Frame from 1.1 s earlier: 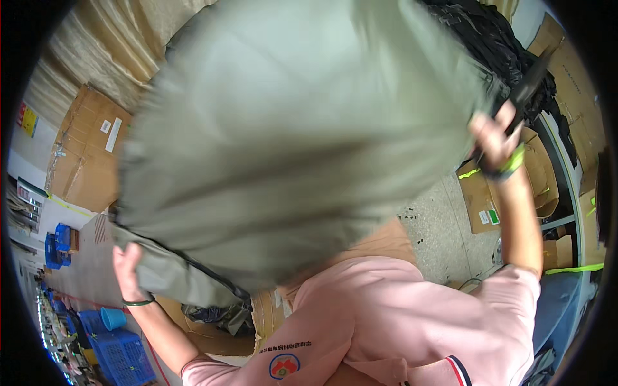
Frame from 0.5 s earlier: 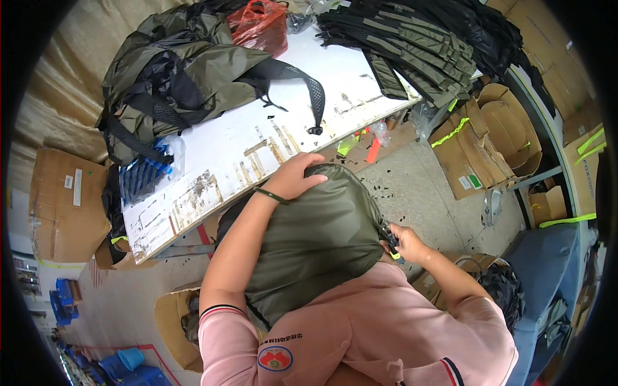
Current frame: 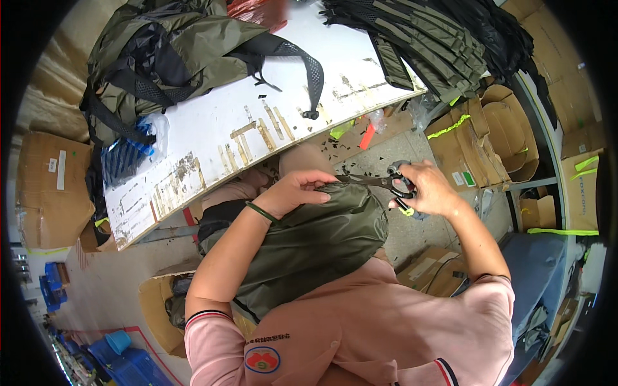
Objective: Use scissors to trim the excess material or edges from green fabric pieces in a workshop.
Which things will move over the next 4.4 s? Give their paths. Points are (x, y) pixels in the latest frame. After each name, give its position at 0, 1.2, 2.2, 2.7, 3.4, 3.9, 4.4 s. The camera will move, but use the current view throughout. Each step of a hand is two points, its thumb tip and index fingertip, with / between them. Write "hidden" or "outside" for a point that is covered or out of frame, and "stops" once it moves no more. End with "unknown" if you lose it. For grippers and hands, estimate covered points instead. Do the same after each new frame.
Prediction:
olive green fabric bag: (309, 243) (303, 248) (301, 246) (292, 246) (286, 252) stops
black scissors with yellow tape: (386, 183) (377, 183) (368, 171) (366, 158) (332, 185) (327, 186) (321, 188)
left hand: (328, 199)/(338, 184) (331, 207)/(341, 192) (338, 208)/(349, 194) (285, 217)/(281, 206) (292, 221)/(288, 214) (291, 220)/(287, 208) (291, 221)/(286, 202)
right hand: (393, 206)/(406, 184) (392, 200)/(405, 177) (364, 200)/(373, 173) (364, 186)/(368, 179) (356, 193)/(356, 165) (349, 192)/(348, 171) (339, 195)/(340, 173)

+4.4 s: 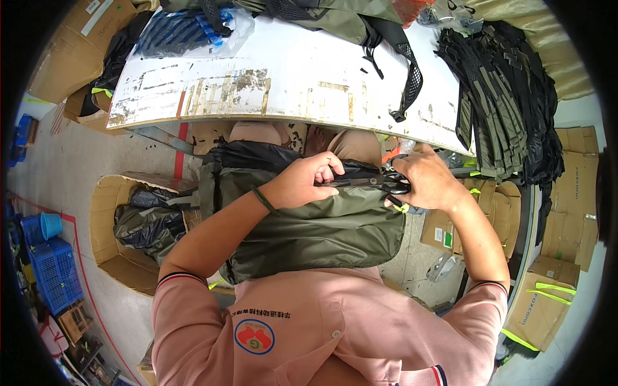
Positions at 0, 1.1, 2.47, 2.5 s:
black scissors with yellow tape: (379, 182) (419, 174) (398, 163) (397, 163)
left hand: (334, 195)/(341, 175) (263, 168)/(261, 159) (337, 178)/(347, 173) (338, 178)/(347, 173)
right hand: (392, 197)/(403, 180) (416, 185)/(427, 177) (409, 181)/(416, 160) (408, 181)/(415, 160)

